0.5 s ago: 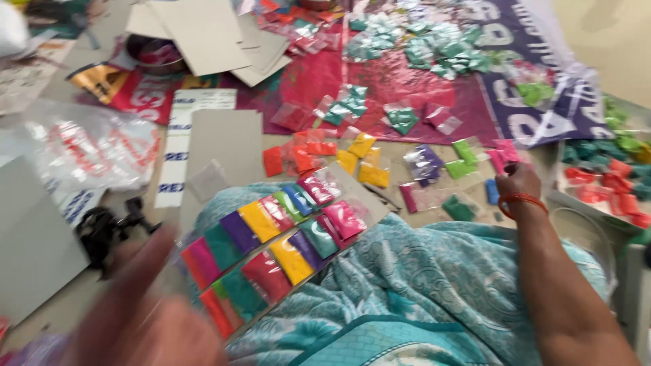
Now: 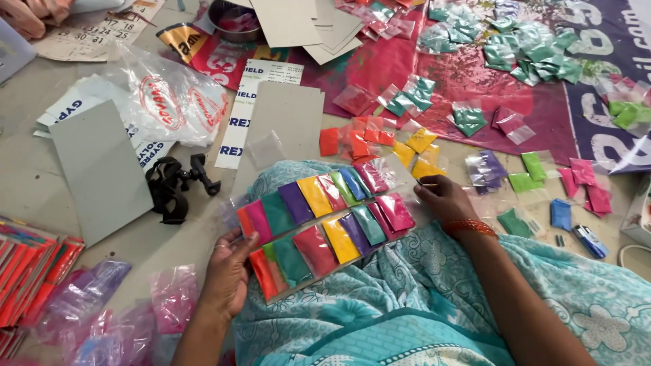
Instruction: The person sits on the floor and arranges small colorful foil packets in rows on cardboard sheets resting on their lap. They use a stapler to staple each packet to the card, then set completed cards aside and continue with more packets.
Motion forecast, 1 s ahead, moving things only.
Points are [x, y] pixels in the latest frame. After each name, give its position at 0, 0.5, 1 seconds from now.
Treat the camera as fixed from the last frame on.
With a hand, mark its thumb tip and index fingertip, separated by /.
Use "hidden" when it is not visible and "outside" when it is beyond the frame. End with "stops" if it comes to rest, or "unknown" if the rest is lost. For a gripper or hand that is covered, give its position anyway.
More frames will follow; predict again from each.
left hand: [251, 237]/[245, 228] [244, 238]/[221, 226] [322, 275]/[315, 262]
right hand: [419, 188]/[424, 182] [404, 196]/[410, 175] [330, 268]/[325, 224]

